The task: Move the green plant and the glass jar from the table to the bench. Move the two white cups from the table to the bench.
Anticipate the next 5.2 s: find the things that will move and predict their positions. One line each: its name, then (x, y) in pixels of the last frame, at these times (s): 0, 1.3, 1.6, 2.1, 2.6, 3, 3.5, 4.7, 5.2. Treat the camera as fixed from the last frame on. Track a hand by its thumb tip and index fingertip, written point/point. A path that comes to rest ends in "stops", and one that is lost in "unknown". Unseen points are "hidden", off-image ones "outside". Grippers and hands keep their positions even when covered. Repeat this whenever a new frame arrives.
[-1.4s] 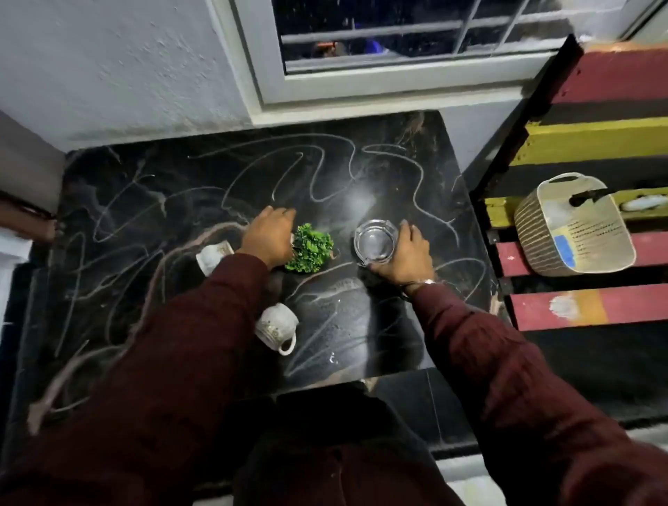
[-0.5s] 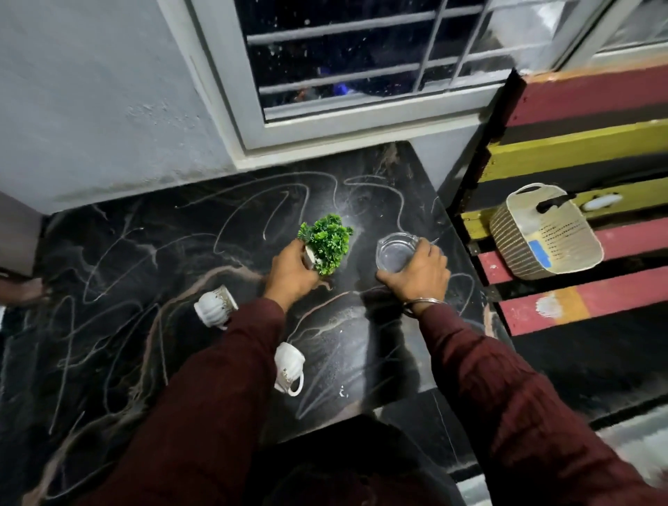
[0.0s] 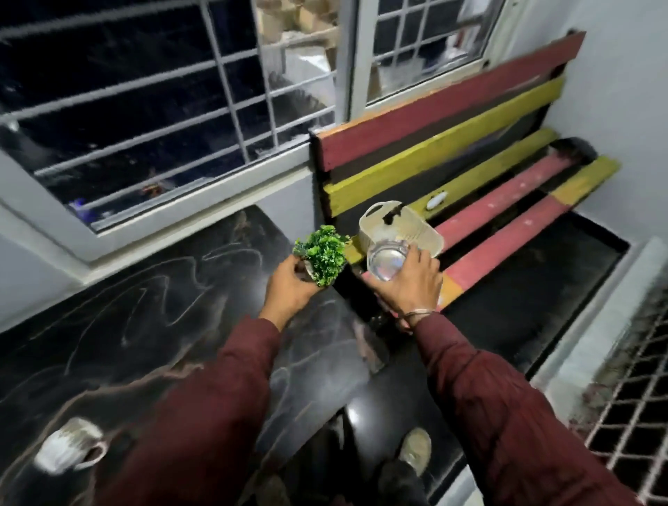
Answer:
small green potted plant: (322, 256) (530, 185) (520, 208) (520, 222) stops
clear glass jar: (387, 262) (571, 193) (555, 203) (533, 219) stops
left hand: (331, 284)/(317, 262) (524, 200)/(526, 191) (527, 217)/(515, 214) (527, 225)/(517, 227) (528, 233)/(514, 226) (519, 216)/(502, 206) (509, 172)/(497, 148) (222, 351)/(153, 334) (90, 442)/(25, 449)
right hand: (367, 278)/(410, 249) (559, 201)/(583, 192) (547, 212)/(563, 202) (527, 226)/(539, 214) (526, 232)/(535, 213) (533, 211)/(543, 194) (526, 158)/(534, 135) (264, 291)/(242, 233) (171, 392)/(134, 353)

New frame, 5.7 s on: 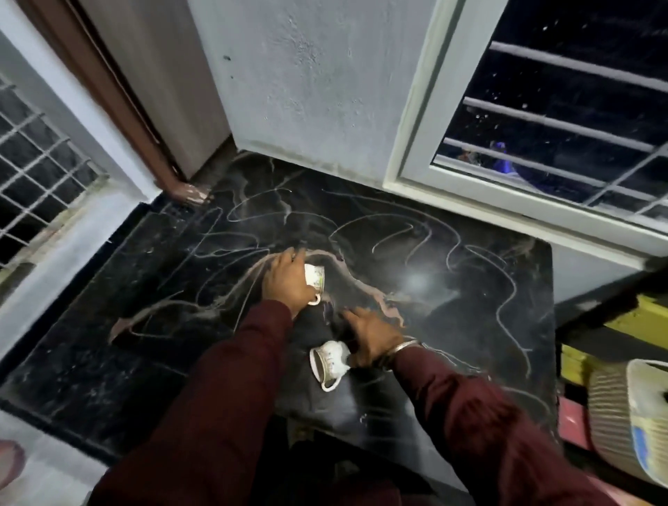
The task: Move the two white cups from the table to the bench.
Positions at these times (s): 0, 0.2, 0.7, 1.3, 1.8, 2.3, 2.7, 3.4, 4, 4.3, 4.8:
white teacup: (312, 280) (313, 280) (320, 281) (440, 299) outside outside outside outside outside outside outside
white teacup: (330, 362) (327, 362) (331, 348) (493, 356) outside outside outside outside outside outside outside
left hand: (311, 293)/(300, 251) (313, 297)/(307, 254) (327, 297)/(313, 267) (432, 290)/(453, 294) outside outside outside outside outside outside outside
right hand: (346, 362)/(342, 317) (341, 370)/(321, 322) (329, 362)/(334, 335) (489, 359)/(486, 341) outside outside outside outside outside outside outside

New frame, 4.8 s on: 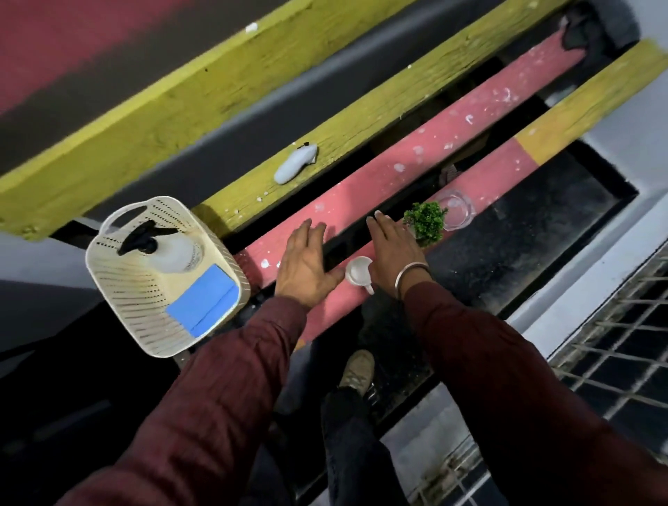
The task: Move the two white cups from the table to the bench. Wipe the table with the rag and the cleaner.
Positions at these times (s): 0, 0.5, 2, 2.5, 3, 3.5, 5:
spray bottle with black nozzle: (165, 249) (165, 249) (147, 251) outside hidden hidden outside
blue rag: (204, 300) (204, 300) (180, 290) (37, 291) outside hidden hidden
left hand: (342, 269)/(319, 225) (165, 280)/(145, 243) (144, 242)/(136, 237) outside unknown
right hand: (377, 261)/(373, 216) (240, 271)/(235, 221) (179, 284)/(190, 283) (24, 275)/(55, 269) outside unknown

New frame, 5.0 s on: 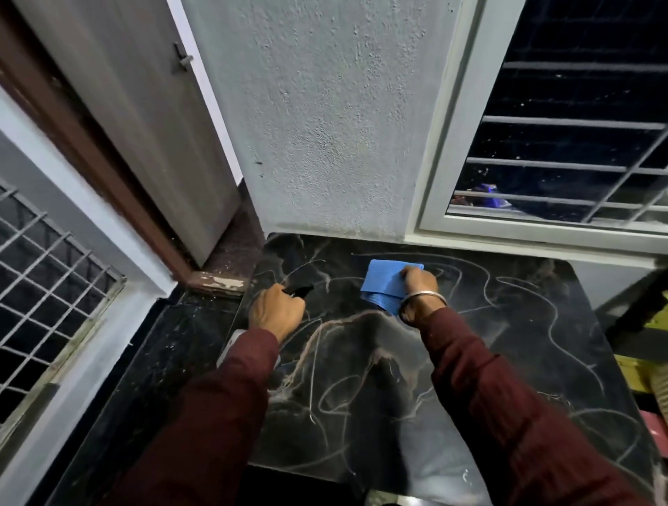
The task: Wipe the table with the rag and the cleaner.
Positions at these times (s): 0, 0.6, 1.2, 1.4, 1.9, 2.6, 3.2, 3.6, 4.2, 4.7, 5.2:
spray bottle with black nozzle: (256, 329) (241, 309) (246, 292) (251, 289) (257, 286) (246, 277) (219, 281) (227, 281) (238, 286) (229, 293) (211, 316)
blue rag: (387, 284) (361, 273) (338, 284) (337, 254) (325, 275) (318, 245) (272, 251) (357, 259) (369, 258) (343, 262) (360, 268)
left hand: (300, 293)/(290, 299) (276, 281)/(267, 282) (261, 263)/(264, 267) (266, 263)/(269, 264) (264, 266)/(270, 260) (259, 253)/(265, 252) (250, 262)/(253, 263) (259, 262)/(262, 265) (275, 264)/(275, 268) (262, 271)/(265, 274) (259, 292)/(257, 296)
right hand: (402, 272)/(400, 273) (374, 262)/(374, 267) (349, 277)/(352, 275) (328, 266)/(337, 255) (306, 289)/(317, 269) (298, 259)/(313, 243) (258, 266)/(267, 253) (340, 273)/(354, 263) (351, 270)/(367, 262) (330, 278)/(339, 265) (344, 281)/(357, 271)

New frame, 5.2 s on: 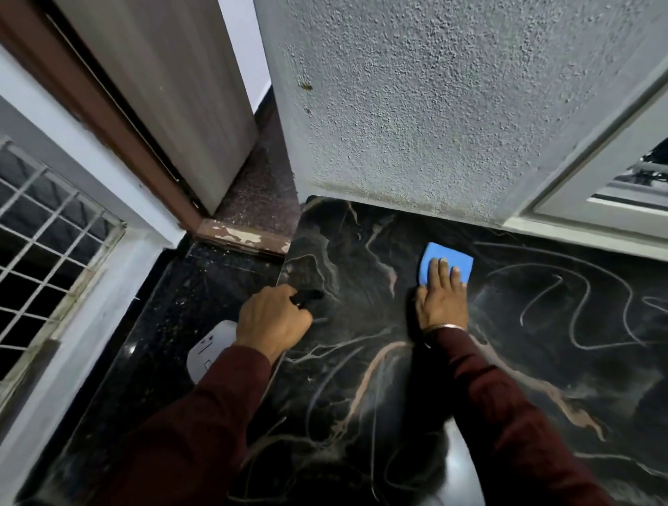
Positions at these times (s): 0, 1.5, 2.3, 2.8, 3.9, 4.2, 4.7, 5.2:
spray bottle with black nozzle: (232, 339) (187, 387) (259, 361) (386, 336) (390, 288) (405, 284) (452, 302) (463, 319)
blue rag: (445, 267) (279, 375) (441, 323) (596, 307) (443, 247) (491, 245) (480, 318) (524, 330)
left hand: (303, 304)/(300, 306) (250, 339)/(251, 344) (330, 328)/(335, 331) (451, 312)/(446, 310) (442, 257)/(439, 261) (455, 256)/(455, 262) (506, 274)/(506, 281) (522, 300)/(524, 307)
right hand: (421, 286)/(435, 268) (276, 429)/(266, 385) (429, 363)/(436, 339) (570, 325)/(586, 301) (422, 280)/(425, 259) (479, 272)/(476, 250) (465, 358)/(456, 325) (505, 365)/(504, 332)

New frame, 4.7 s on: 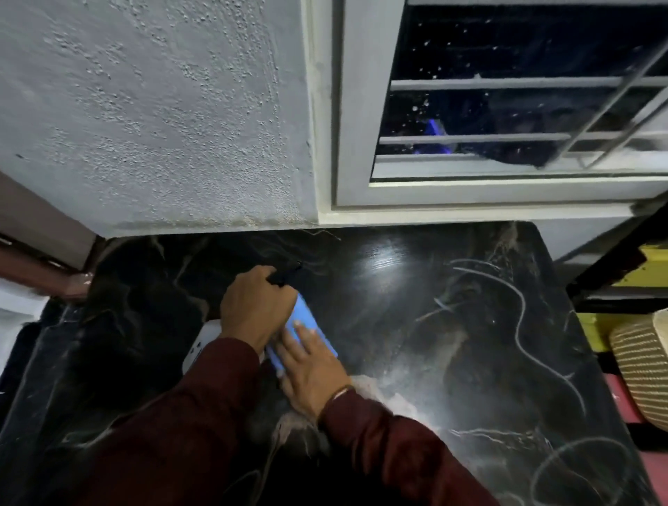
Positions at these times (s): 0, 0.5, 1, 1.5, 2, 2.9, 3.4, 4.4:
spray bottle with black nozzle: (217, 336) (220, 356) (238, 367) (290, 361) (346, 317) (365, 311) (385, 319) (389, 358)
blue rag: (300, 329) (337, 330) (429, 355) (513, 315) (443, 247) (499, 238) (553, 276) (576, 355)
left hand: (279, 287)/(281, 294) (291, 312)/(286, 322) (313, 333)/(316, 332) (365, 326)/(362, 326) (397, 279)/(398, 286) (413, 273)/(413, 280) (435, 283)/(436, 290) (449, 320)/(444, 331)
right hand: (283, 378)/(277, 343) (318, 374)/(323, 336) (399, 392)/(412, 364) (485, 342)/(497, 331) (431, 273)/(429, 251) (469, 248)/(485, 229) (533, 296)/(539, 280) (555, 381)/(561, 351)

